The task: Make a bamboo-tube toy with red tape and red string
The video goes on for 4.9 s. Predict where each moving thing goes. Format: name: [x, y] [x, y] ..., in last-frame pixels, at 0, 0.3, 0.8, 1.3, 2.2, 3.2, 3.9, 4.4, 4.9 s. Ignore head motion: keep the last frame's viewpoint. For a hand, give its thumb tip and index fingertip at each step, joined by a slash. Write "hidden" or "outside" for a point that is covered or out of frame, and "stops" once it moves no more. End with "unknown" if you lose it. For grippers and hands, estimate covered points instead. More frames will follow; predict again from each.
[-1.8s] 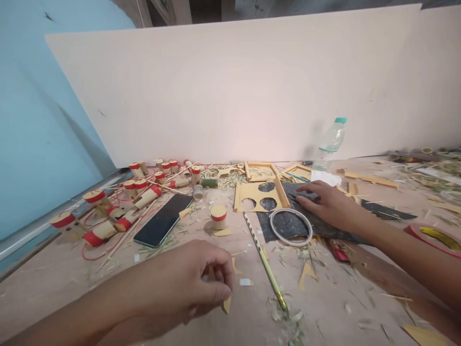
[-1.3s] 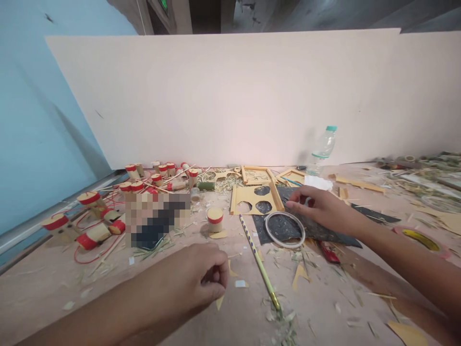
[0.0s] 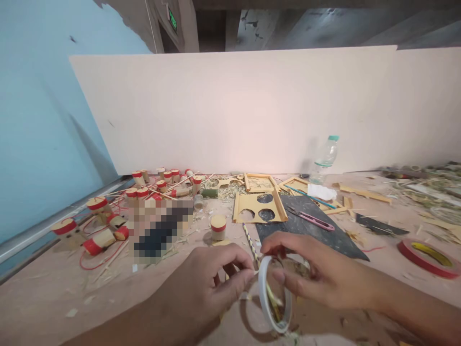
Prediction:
white tape roll: [276, 294] [267, 304] [255, 285] [274, 290] [253, 277] [248, 280] [251, 288] [252, 290] [253, 293]
pink utility knife: [313, 220] [313, 220] [313, 220] [313, 220] [304, 216] [296, 222] [290, 240] [285, 256] [286, 258]
left hand: [253, 273]/[253, 281] [247, 251]/[245, 262] [259, 262]/[244, 255] [261, 268]/[249, 264] [258, 266]/[253, 244] [261, 266]/[252, 243] [263, 273]/[254, 245] [265, 277]/[254, 247] [265, 281]/[252, 237]
right hand: [274, 269]/[265, 261] [260, 264]/[254, 273] [262, 254]/[255, 254] [270, 248]/[264, 251] [301, 216]/[307, 215] [288, 221]/[298, 236] unknown

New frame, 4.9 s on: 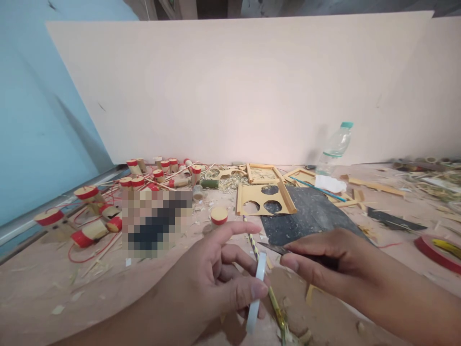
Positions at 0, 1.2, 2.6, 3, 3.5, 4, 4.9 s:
white tape roll: [256, 292] [293, 286] stops
pink utility knife: [295, 256] [308, 250] [344, 234] stops
small piece of white tape: [264, 239] [276, 242] hidden hidden hidden [263, 244] [255, 250]
left hand: [273, 283]/[256, 231] [263, 243]/[274, 246] unknown
right hand: [279, 262]/[308, 292] [317, 266]/[292, 255] [260, 290]/[269, 288] [274, 243]/[269, 258] [274, 250]/[264, 264] [263, 239]/[266, 252] [250, 251]/[263, 261]

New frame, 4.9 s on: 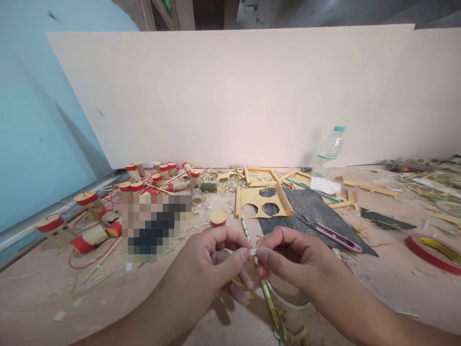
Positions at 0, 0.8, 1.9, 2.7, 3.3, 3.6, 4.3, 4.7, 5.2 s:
small piece of white tape: [253, 252] [255, 255] [254, 259] [256, 259] [257, 263] [258, 267] hidden hidden hidden
left hand: [264, 249]/[252, 253] [260, 255]/[253, 266] [260, 260]/[250, 273] [261, 256]/[250, 275] [258, 260]/[252, 280] [259, 263]/[252, 278] [240, 286]/[229, 300] [235, 326]/[232, 318] [246, 299]/[243, 302]
right hand: [247, 253]/[260, 262] [248, 256]/[261, 264] [249, 260]/[259, 266] [247, 257]/[260, 268] [250, 259]/[260, 268] [247, 262]/[260, 275] [259, 270]/[250, 277] [260, 262]/[252, 264] [263, 257]/[253, 264]

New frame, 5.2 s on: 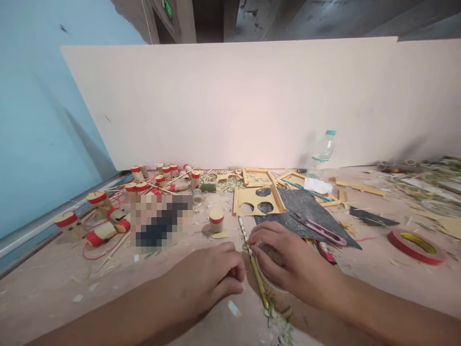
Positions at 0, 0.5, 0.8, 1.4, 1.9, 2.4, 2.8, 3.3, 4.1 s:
small piece of white tape: hidden hidden hidden [252, 241] [248, 247] [250, 261] stops
left hand: [241, 286]/[239, 289] [249, 263]/[242, 262] [248, 263]/[243, 265] [219, 213]/[225, 209] [248, 251]/[246, 251] [251, 265]/[249, 271] [252, 251]/[241, 257] [251, 253]/[245, 267] [255, 250]/[240, 266]
right hand: [256, 249]/[248, 255] [250, 273]/[247, 272] [245, 272]/[249, 279] [248, 238]/[261, 249] [247, 249]/[258, 256] [248, 259]/[256, 270] [247, 261]/[252, 266] [251, 262]/[256, 272] [246, 266]/[256, 269]

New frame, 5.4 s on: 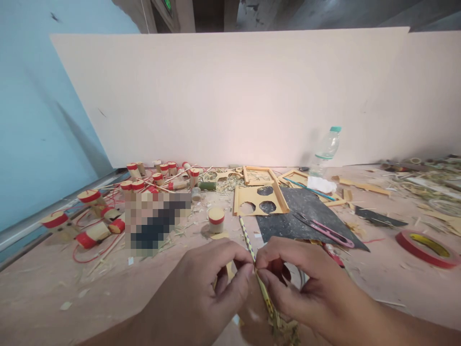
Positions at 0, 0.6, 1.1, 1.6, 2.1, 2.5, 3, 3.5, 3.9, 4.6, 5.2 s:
bamboo tube with red-taped cap: [216, 220] [216, 220] [216, 220] [216, 220] [216, 220] [216, 220] [216, 220] [221, 219] [239, 238] [244, 245] [246, 246]
small tan paper strip: hidden [253, 257] [252, 268] [247, 257] [252, 272] [253, 278] [257, 246] [255, 249] [256, 251] [251, 260] [252, 256]
left hand: [250, 266]/[254, 277] [226, 243]/[223, 261] [240, 270]/[238, 285] [248, 248]/[232, 267] [260, 267]/[237, 282] [262, 270]/[239, 286] [214, 206]/[211, 206] [230, 213]/[226, 210] [247, 239]/[245, 217] [250, 237]/[248, 217] [247, 245]/[238, 220]
right hand: [262, 275]/[265, 289] [250, 262]/[264, 268] [253, 272]/[265, 279] [268, 259]/[263, 267] [276, 271]/[263, 285] [280, 275]/[266, 293] [256, 245]/[266, 250] [250, 249]/[264, 252] [254, 253]/[264, 253] [255, 261]/[265, 269] [251, 253]/[263, 261]

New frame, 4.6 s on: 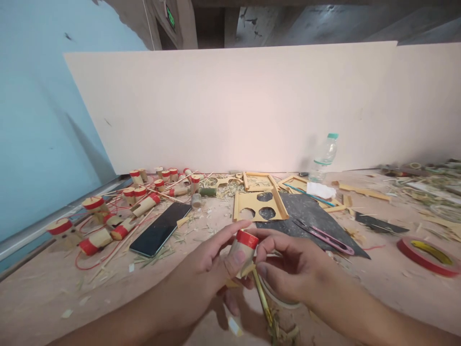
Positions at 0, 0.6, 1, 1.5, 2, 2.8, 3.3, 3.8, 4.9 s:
bamboo tube with red-taped cap: [243, 252] [245, 253] [244, 255] [245, 257] [247, 257] [246, 258] [250, 260] stops
left hand: [249, 245]/[247, 223] [246, 253]/[238, 226] [252, 259]/[241, 228] [257, 264]/[244, 228] [256, 270]/[243, 230] [257, 270]/[245, 230] [252, 265]/[255, 224] [246, 260]/[247, 263] [246, 265]/[241, 273]
right hand: [253, 268]/[264, 277] [250, 260]/[262, 269] [252, 263]/[264, 271] [255, 270]/[261, 273] [255, 269]/[262, 273] [255, 270]/[265, 274] [256, 252]/[244, 236] [253, 252]/[251, 242] [253, 254]/[248, 243]

